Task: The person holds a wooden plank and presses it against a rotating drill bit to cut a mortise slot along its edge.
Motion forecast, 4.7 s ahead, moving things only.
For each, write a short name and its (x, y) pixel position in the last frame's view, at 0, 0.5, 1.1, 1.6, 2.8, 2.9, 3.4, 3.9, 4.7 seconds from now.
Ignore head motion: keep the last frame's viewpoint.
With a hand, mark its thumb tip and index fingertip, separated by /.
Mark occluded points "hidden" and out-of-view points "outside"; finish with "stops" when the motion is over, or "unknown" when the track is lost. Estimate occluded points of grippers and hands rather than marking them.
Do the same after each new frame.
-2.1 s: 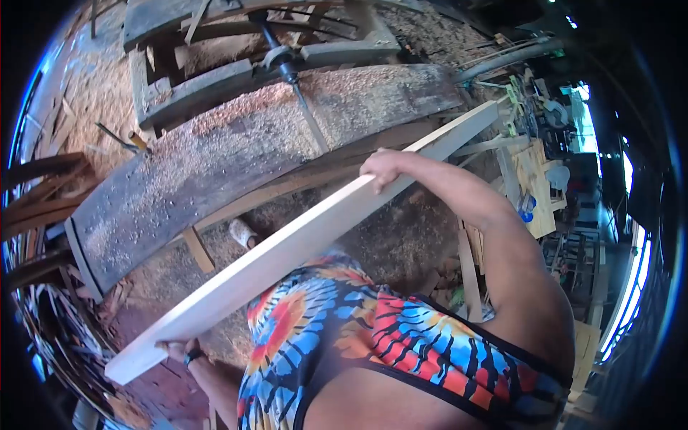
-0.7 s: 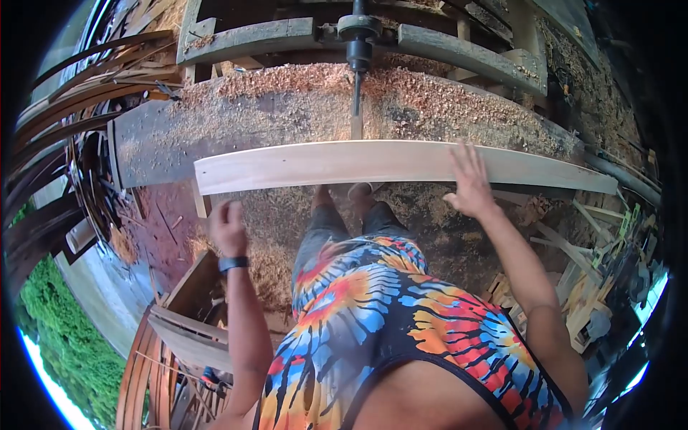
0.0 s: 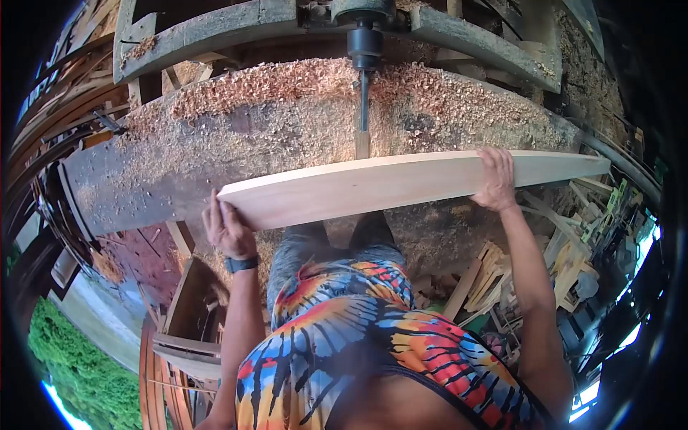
long pale wooden plank: (406, 180) (439, 164) (437, 157) (434, 155) (435, 153) (434, 154) (434, 152) (439, 147) (441, 135)
left hand: (223, 203)/(214, 188) (306, 163)/(300, 148) (299, 151)/(293, 140) (295, 150)/(291, 140) (297, 147)/(292, 135) (295, 148)/(291, 137) (294, 145)/(289, 135) (293, 133)/(289, 124) (289, 111)/(288, 106)
right hand: (471, 189)/(479, 148) (518, 177)/(521, 142) (519, 173)/(520, 139) (518, 174)/(519, 139) (517, 171)/(519, 137) (517, 171)/(519, 137) (515, 172)/(520, 138) (509, 177)/(522, 133) (513, 168)/(523, 126)

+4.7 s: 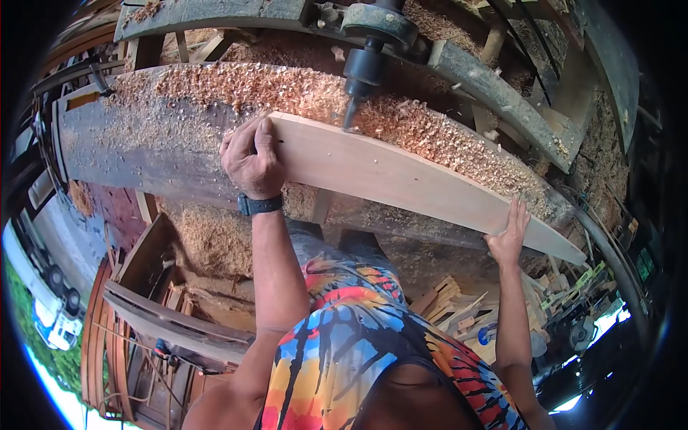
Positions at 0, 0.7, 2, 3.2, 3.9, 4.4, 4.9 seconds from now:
long pale wooden plank: (419, 185) (429, 181) (410, 207) (411, 202) (414, 193) (420, 187) (423, 176)
left hand: (264, 121)/(265, 115) (268, 106)/(264, 90) (266, 161)/(267, 147) (262, 161)/(267, 147) (264, 145)/(266, 131) (267, 128)/(264, 121) (272, 111)/(269, 102)
right hand: (489, 231)/(514, 195) (491, 227)/(516, 193) (488, 206)/(496, 200) (489, 206)/(496, 199) (493, 202)/(500, 195) (496, 196)/(501, 190) (500, 192)/(504, 186)

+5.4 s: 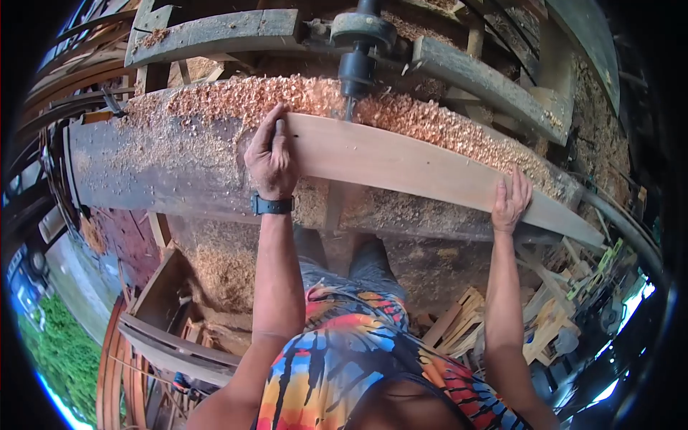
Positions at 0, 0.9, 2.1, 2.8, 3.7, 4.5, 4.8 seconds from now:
long pale wooden plank: (432, 171) (427, 199) (434, 174) (437, 169) (434, 201) (436, 190) (437, 182)
left hand: (280, 121)/(281, 105) (282, 167)/(282, 153) (282, 136)/(282, 127) (287, 115)/(282, 103) (287, 169)/(289, 157) (289, 155)/(292, 145) (290, 145)/(292, 136)
right hand: (501, 180)/(512, 166) (496, 199)/(511, 182) (500, 188)/(513, 173) (504, 181)/(516, 168) (500, 200)/(513, 185) (501, 195)/(514, 181) (502, 192)/(516, 178)

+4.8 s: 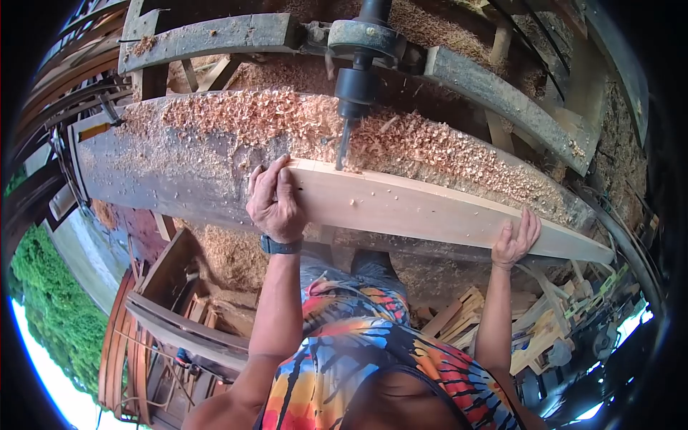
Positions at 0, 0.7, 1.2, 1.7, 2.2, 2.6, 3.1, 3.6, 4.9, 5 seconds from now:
long pale wooden plank: (436, 213) (442, 196) (439, 200) (430, 229) (432, 223) (432, 224) (435, 221) (438, 219) (448, 208) (444, 218)
left hand: (282, 168)/(285, 156) (281, 143)/(284, 131) (285, 139)/(288, 128) (282, 192)/(284, 179) (284, 188)/(288, 175) (287, 185)/(289, 173) (288, 180)/(292, 167) (286, 172)/(285, 163) (289, 152)/(293, 134) (287, 170)/(293, 153)
right hand: (508, 221)/(525, 207) (514, 212)/(530, 198) (516, 211)/(531, 200) (508, 228)/(521, 217) (510, 227)/(522, 216) (511, 227)/(522, 215) (513, 225)/(524, 214) (515, 219)/(527, 211) (522, 213)/(532, 204) (517, 220)/(528, 211)

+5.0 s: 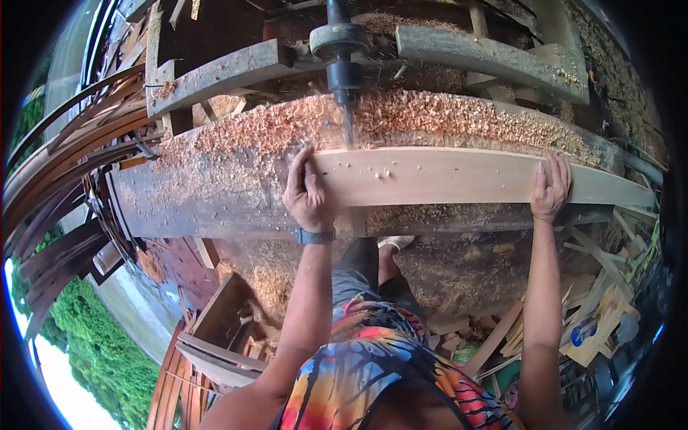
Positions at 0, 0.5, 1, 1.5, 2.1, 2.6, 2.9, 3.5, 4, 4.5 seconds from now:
long pale wooden plank: (462, 176) (458, 191) (456, 188) (455, 183) (459, 181) (463, 172) (460, 160) (465, 159) (464, 187) (462, 186)
left hand: (304, 163)/(308, 148) (309, 189)/(309, 175) (312, 186)/(312, 172) (313, 183)/(313, 168) (310, 174)/(310, 161) (308, 161)/(304, 154) (305, 147)/(300, 141) (310, 143)/(307, 126) (316, 186)/(314, 170) (317, 185)/(316, 169)

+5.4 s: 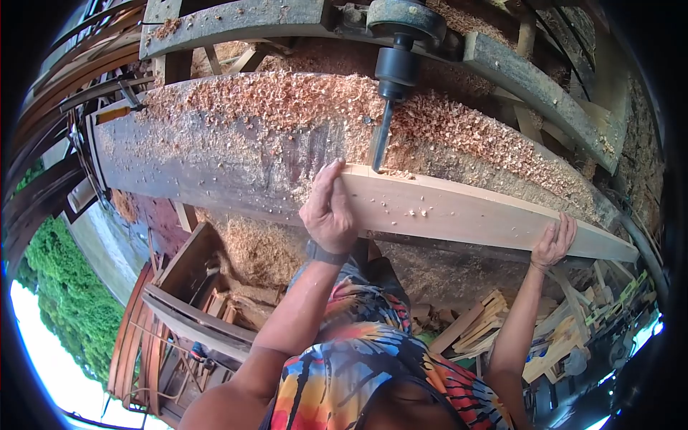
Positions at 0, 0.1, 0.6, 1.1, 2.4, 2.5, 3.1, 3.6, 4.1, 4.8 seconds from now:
long pale wooden plank: (483, 218) (483, 218) (484, 216) (485, 215) (487, 212) (488, 213) (494, 203) (496, 190) (500, 192) (482, 219)
left hand: (334, 179)/(336, 160) (334, 178)/(335, 160) (335, 178)/(338, 159) (336, 176)/(339, 158) (337, 165)/(339, 146) (337, 161)/(339, 143) (336, 144)/(335, 138) (338, 130)/(336, 122) (347, 129)/(348, 113) (332, 177)/(338, 161)
right hand: (553, 223)/(562, 212) (553, 223)/(562, 212) (553, 222)/(563, 211) (554, 223)/(563, 211) (557, 219)/(565, 209) (557, 217)/(565, 208) (560, 211)/(568, 203) (565, 204)/(572, 195) (565, 200)/(573, 193) (550, 220)/(560, 214)

